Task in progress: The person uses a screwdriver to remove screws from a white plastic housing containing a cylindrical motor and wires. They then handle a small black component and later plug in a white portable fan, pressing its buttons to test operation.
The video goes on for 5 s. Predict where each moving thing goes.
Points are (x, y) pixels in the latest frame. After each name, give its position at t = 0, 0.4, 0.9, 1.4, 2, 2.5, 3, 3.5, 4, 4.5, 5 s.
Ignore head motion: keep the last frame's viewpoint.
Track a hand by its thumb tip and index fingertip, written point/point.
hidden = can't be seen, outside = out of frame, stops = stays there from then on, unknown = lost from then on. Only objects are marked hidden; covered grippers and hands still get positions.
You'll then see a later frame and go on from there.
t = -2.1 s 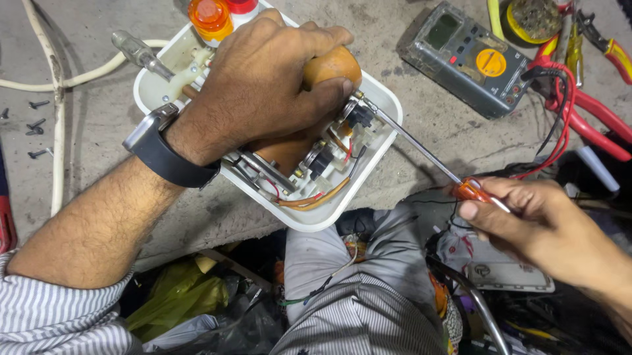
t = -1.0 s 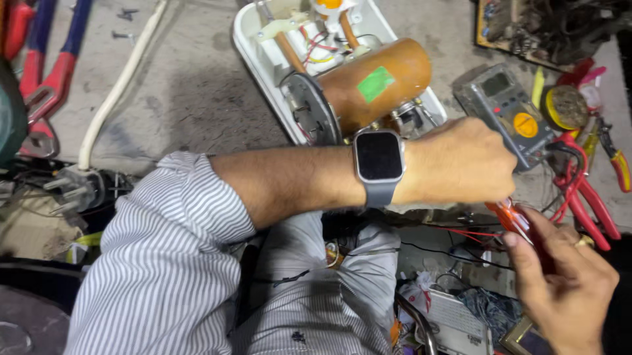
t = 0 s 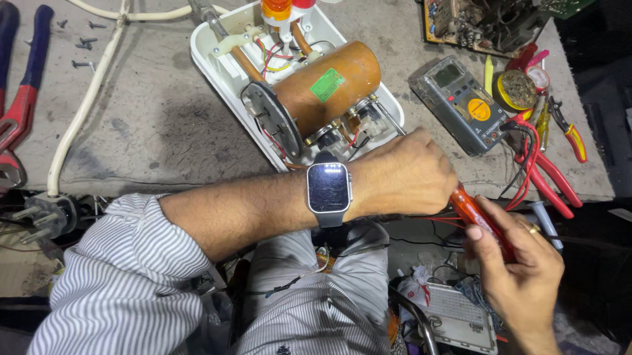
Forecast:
red-handled screwdriver: (459, 195) (456, 199) (446, 192) (449, 188) (430, 154) (475, 174) (373, 286) (431, 255) (458, 234) (453, 219) (449, 219)
white plastic housing with copper cylinder: (296, 87) (296, 87) (296, 87) (296, 87) (296, 87) (296, 87) (296, 87) (300, 89) (304, 100) (295, 100) (297, 103)
left hand: (428, 189)/(419, 179) (427, 188)/(421, 172) (426, 175)/(422, 165) (369, 94)/(377, 91) (386, 99)/(391, 85) (418, 58)/(426, 47) (409, 64)/(416, 57) (365, 43)/(355, 21) (360, 73)/(372, 48) (362, 72)/(379, 51) (365, 69)/(381, 49)
right hand: (472, 230)/(483, 200) (482, 229)/(481, 202) (456, 231)/(468, 204) (455, 202)/(463, 182) (435, 165)/(446, 163) (466, 181)/(477, 182) (361, 310)/(367, 266) (424, 275)/(446, 254) (462, 255)/(481, 230) (458, 243)/(475, 210) (450, 247)/(466, 210)

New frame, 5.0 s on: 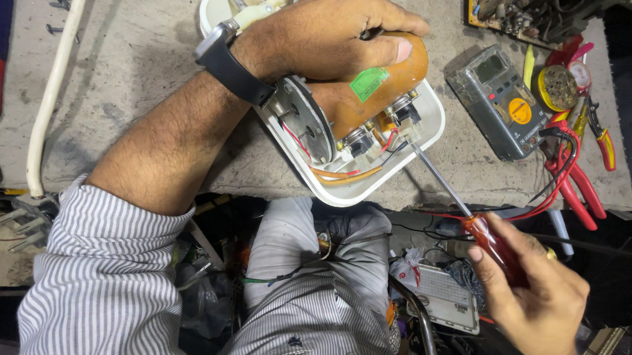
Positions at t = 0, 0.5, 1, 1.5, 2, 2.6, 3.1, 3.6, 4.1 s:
red-handled screwdriver: (474, 223) (468, 226) (470, 229) (489, 211) (471, 210) (482, 215) (471, 223) (460, 218) (468, 227)
left hand: (402, 51)/(420, 27) (403, 51)/(413, 18) (401, 63)/(415, 28) (415, 60)/(427, 28) (415, 5)/outside (467, 211)/(483, 172) (460, 214)/(444, 206) (443, 209)/(433, 193) (436, 216)/(424, 206)
right hand: (472, 252)/(495, 216) (515, 245)/(461, 237) (493, 248)/(468, 249) (478, 222)/(490, 216) (463, 230)/(473, 206) (482, 228)/(496, 205) (501, 270)/(506, 251) (512, 285)/(509, 254) (524, 308)/(561, 293)

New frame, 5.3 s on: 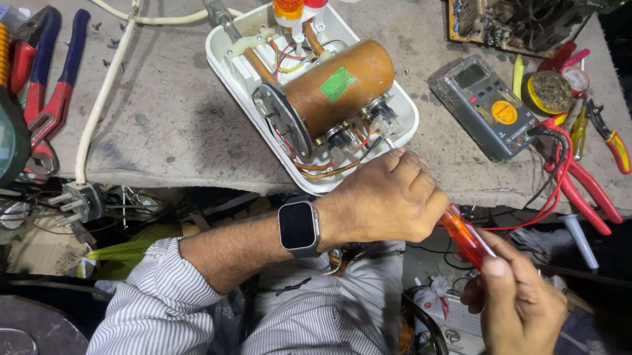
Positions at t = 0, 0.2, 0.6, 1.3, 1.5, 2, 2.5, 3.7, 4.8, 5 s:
red-handled screwdriver: (449, 215) (454, 216) (451, 215) (457, 209) (456, 207) (482, 178) (494, 168) stops
small black round thermostat: (382, 111) (382, 111) hidden hidden hidden hidden hidden (393, 118) (401, 129) (399, 129)
left hand: (428, 208)/(418, 190) (431, 212)/(435, 188) (364, 107)/(375, 99) (364, 113)/(362, 116) (368, 120)/(367, 117) (363, 119)/(365, 112) (396, 44)/(404, 39) (379, 144)/(387, 119) (401, 156)/(379, 138) (398, 156)/(381, 136)
right hand: (482, 263)/(484, 233) (461, 253)/(482, 235) (461, 237)/(470, 210) (463, 228)/(479, 207) (467, 224)/(475, 205) (482, 186)/(503, 173) (421, 139)/(435, 131) (419, 121)/(423, 102) (422, 134)/(422, 122) (420, 132)/(427, 124)

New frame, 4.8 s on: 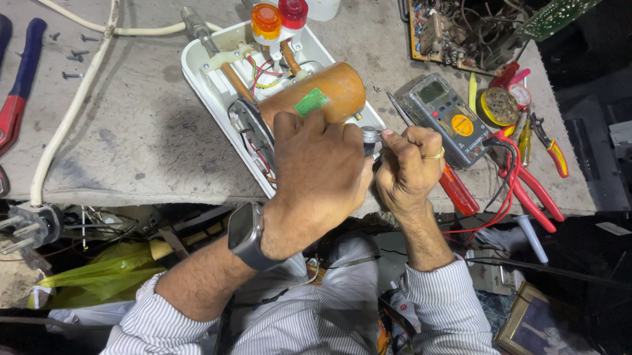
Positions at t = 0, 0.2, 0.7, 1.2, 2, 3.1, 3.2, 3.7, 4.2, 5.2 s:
small black round thermostat: (369, 141) (368, 141) (365, 142) (362, 140) (374, 150) (368, 138) (365, 136) (352, 126) (359, 132) (362, 133)
left hand: (370, 166)/(349, 149) (368, 166)/(351, 148) (365, 167)/(356, 134) (353, 168)/(336, 153) (363, 172)/(362, 138) (361, 169)/(357, 110) (358, 164)/(354, 118) (349, 157)/(347, 145) (350, 159)/(353, 131) (351, 155)/(355, 108)
right hand: (389, 144)/(388, 134) (387, 143)/(393, 135) (384, 140)/(373, 133) (381, 135)/(370, 130) (394, 163)/(402, 132) (368, 206)/(387, 167) (374, 207)/(390, 180) (358, 152)/(367, 123) (351, 149)/(366, 131) (357, 148)/(370, 131)

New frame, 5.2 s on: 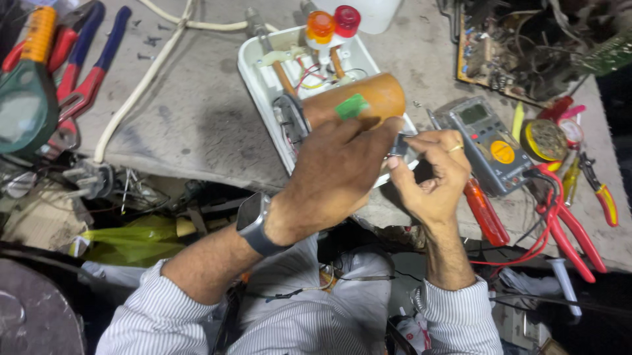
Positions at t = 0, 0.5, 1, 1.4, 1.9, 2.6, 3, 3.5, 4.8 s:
white plastic housing with copper cylinder: (328, 110) (328, 110) (328, 110) (328, 110) (328, 110) (328, 110) (328, 110) (328, 110) (281, 110)
small black round thermostat: (400, 145) (405, 151) (399, 150) (405, 150) (395, 148) (394, 148) (394, 146) (396, 146) (211, 36)
left hand: (387, 164)/(398, 118) (384, 167)/(396, 120) (389, 167)/(402, 121) (382, 168)/(406, 123) (385, 171)/(395, 120) (384, 171)/(391, 117) (386, 169)/(391, 115) (381, 171)/(388, 117) (274, 189)/(249, 157)
right hand: (392, 160)/(408, 145) (396, 160)/(412, 149) (395, 161)/(406, 151) (393, 163)/(407, 150) (391, 164)/(404, 147) (394, 164)/(406, 148) (392, 163)/(406, 148) (393, 159)/(406, 142) (333, 194)/(362, 144)

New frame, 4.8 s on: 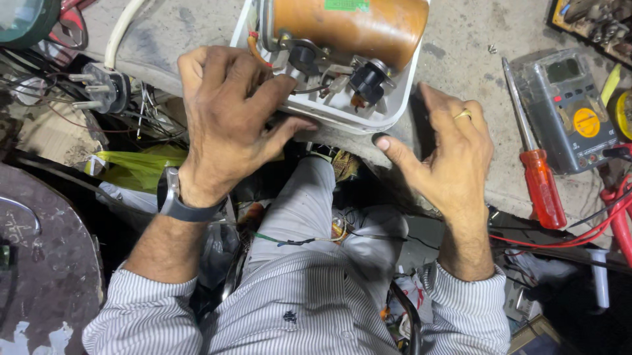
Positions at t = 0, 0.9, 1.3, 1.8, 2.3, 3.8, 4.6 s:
white plastic housing with copper cylinder: (331, 30) outside outside outside stops
black power cord with plug: hidden hidden hidden (445, 39) (412, 54) (372, 43) (408, 16)
left hand: (310, 129)/(287, 85) (204, 47)/(176, 3) outside (460, 59)/outside (408, 1)/outside outside outside
right hand: (373, 144)/(421, 88) (447, 157)/(462, 144) (441, 151)/(457, 140) (442, 144)/(459, 136) (443, 141)/(463, 132) (454, 108)/(576, 55) (443, 142)/(470, 89)

